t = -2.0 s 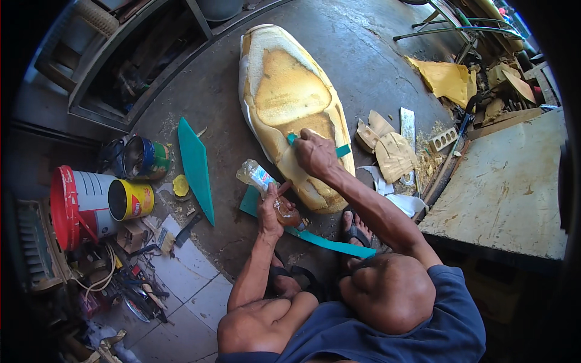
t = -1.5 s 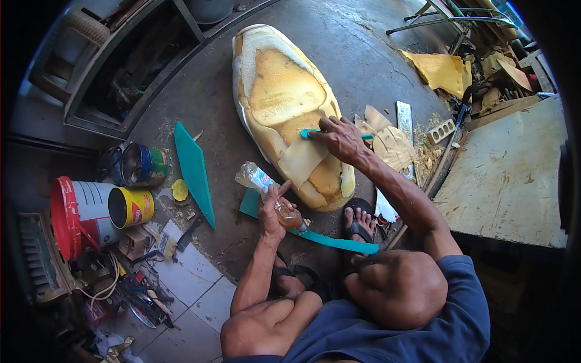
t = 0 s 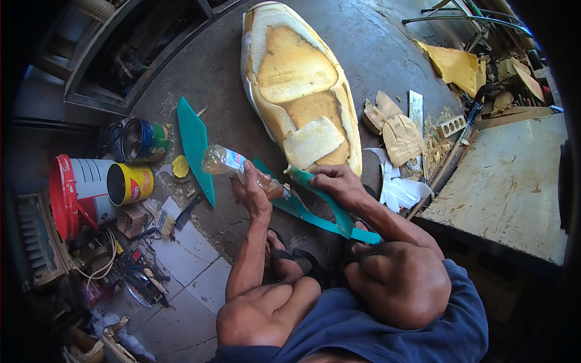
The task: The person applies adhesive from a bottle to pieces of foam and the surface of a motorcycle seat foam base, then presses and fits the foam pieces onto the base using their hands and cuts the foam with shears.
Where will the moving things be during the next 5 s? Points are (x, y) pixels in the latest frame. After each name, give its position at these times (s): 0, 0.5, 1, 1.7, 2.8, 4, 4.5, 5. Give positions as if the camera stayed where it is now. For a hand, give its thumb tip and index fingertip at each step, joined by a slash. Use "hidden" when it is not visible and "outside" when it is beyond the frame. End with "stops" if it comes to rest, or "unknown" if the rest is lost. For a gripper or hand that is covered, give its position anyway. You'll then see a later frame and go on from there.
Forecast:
clear plastic bottle of amber glue: (243, 172) (276, 169) (281, 167) (214, 189) (192, 213) stops
short teal foam strip: (322, 194) (303, 172) (329, 156) (394, 149) (391, 144) stops
cream rectangular foam patch: (313, 142) (313, 142) (313, 142) (313, 142) (313, 152) (297, 212) (283, 203) (285, 185)
left hand: (239, 164)/(247, 165) (278, 161)/(284, 162) (285, 163)/(295, 162) (198, 186)/(212, 179) (291, 178)/(293, 178) (274, 211)/(274, 204) (265, 210)/(261, 202) (267, 183)/(258, 177)
right hand: (313, 183)/(303, 181) (314, 181)/(309, 171) (316, 164)/(312, 154) (405, 143)/(417, 137) (348, 141)/(356, 128) (341, 164)/(328, 178) (319, 197)/(319, 188) (318, 177)/(319, 171)

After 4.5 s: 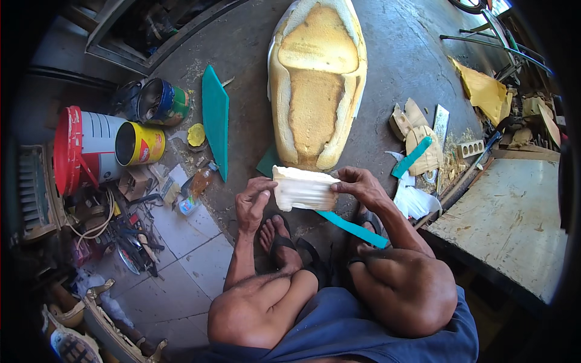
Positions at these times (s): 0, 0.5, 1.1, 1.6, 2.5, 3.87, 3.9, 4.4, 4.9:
cream rectangular foam patch: (305, 190) (306, 172) (308, 170) (310, 173) (428, 85) stops
yellow foam motorcycle seat base: (317, 78) (317, 78) (317, 78) (317, 78) (317, 78) (350, 89) (352, 90) (359, 91) (357, 101)
left hand: (275, 195)/(273, 185) (281, 168)/(272, 160) (281, 165)/(274, 159) (280, 172)/(275, 162) (258, 145)/(251, 133) (326, 128)/(335, 127) (332, 133)/(341, 133) (330, 120)/(340, 121) (307, 127)/(311, 128)
right hand: (333, 190)/(333, 182) (333, 170)/(335, 164) (335, 166)/(338, 159) (342, 172)/(344, 163) (366, 168)/(372, 151) (423, 190)/(424, 182) (424, 194)/(425, 186) (426, 219)/(429, 211) (425, 205)/(429, 196)

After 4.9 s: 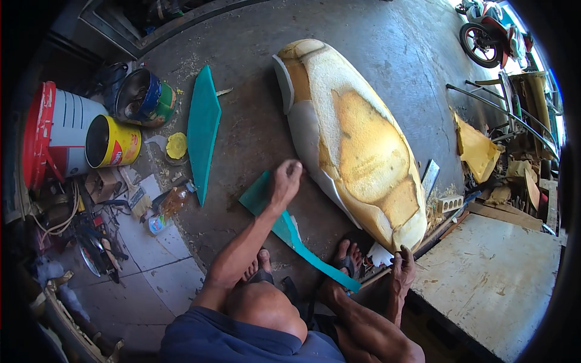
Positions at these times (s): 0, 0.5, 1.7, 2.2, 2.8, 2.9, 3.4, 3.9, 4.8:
clear plastic bottle of amber glue: (170, 207) (170, 207) (170, 207) (169, 203) (204, 261) (206, 264) (203, 263) (197, 273) (197, 273)
yellow foam motorcycle seat base: (356, 145) (368, 150) (328, 134) (330, 141) (330, 141) (330, 141) (330, 141) (330, 141) (353, 96)
left hand: (298, 162)/(301, 161) (306, 121)/(305, 118) (260, 164)/(266, 158) (169, 202)/(156, 195) (211, 254)/(191, 238) (211, 256)/(191, 240) (207, 263)/(186, 248) (263, 190)/(256, 182) (285, 112)/(288, 88)
right hand: (398, 255)/(402, 247) (375, 240)/(393, 217) (390, 173)/(412, 155) (313, 217)/(312, 197) (240, 260)/(230, 232) (239, 260)/(227, 231) (241, 267)/(223, 246) (317, 219)/(320, 201) (411, 174)/(417, 145)

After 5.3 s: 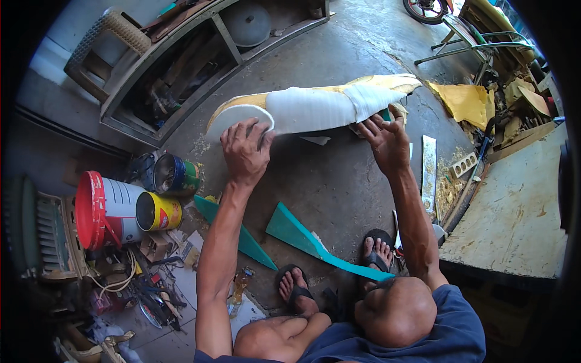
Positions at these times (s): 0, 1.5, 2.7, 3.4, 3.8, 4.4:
clear plastic bottle of amber glue: (237, 293) hidden (230, 304) (255, 277) (260, 281) (256, 285)
yellow foam motorcycle seat base: (310, 108) (301, 98) (317, 116) (332, 139) stops
left hand: (272, 134)/(266, 123) (254, 121)/(249, 120) (233, 277)/(219, 278) (264, 277)/(244, 270) (267, 283)/(252, 278) (315, 206)/(321, 192)
right hand: (385, 123)/(387, 103) (296, 133)/(281, 126) (357, 142)/(365, 103) (290, 254)/(279, 244) (282, 272)/(268, 260) (362, 194)/(360, 175)

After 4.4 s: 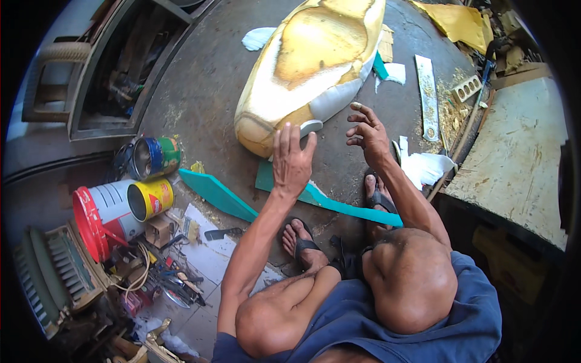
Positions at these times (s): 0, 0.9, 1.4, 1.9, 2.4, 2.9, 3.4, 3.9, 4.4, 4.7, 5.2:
yellow foam motorcycle seat base: (310, 71) (316, 59) (308, 54) (317, 55) (305, 35) (303, 34) (290, 35) stops
left hand: (304, 149)/(308, 132) (294, 149)/(335, 91) (276, 150)/(298, 103) (283, 154)/(294, 114) (287, 140)/(293, 86) (286, 134)/(291, 84) (276, 132)/(277, 80) (275, 128)/(274, 78) stops
right hand: (356, 128)/(351, 107) (386, 95)/(393, 75) (341, 122)/(331, 94) (325, 132)/(310, 107) (314, 130)/(301, 100) (315, 126)/(304, 96) (309, 134)/(289, 113) (315, 118)/(292, 103) (313, 120)/(296, 103) (312, 116)/(296, 98) (307, 88)/(281, 78)

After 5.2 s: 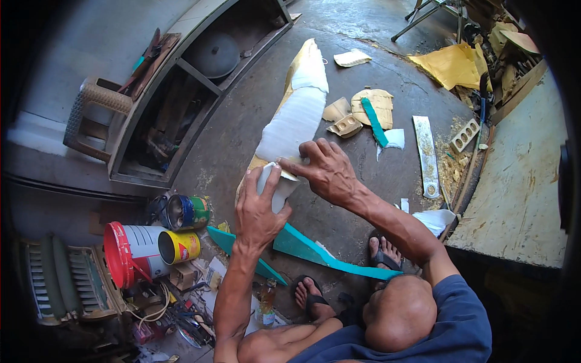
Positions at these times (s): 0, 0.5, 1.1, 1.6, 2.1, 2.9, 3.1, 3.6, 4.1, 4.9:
yellow foam motorcycle seat base: (290, 120) (287, 121) (294, 121) (290, 121) (286, 123) (291, 122) (292, 123) (294, 127) (313, 147) (338, 149)
left hand: (282, 203)/(278, 166) (281, 206)/(275, 171) (286, 210)/(279, 174) (281, 208)/(274, 176) (279, 207)/(271, 180) (284, 208)/(279, 177) (286, 211)/(279, 180) (283, 212)/(285, 179) (315, 212)/(331, 185) (255, 252)/(242, 244)
right hand: (307, 169)/(285, 163) (307, 161)/(284, 156) (319, 167)/(302, 165) (306, 171)/(286, 164) (296, 179)/(278, 174) (301, 176)/(284, 172) (303, 173)/(284, 169) (325, 181)/(306, 176) (360, 165)/(371, 134) (380, 116)/(392, 111)

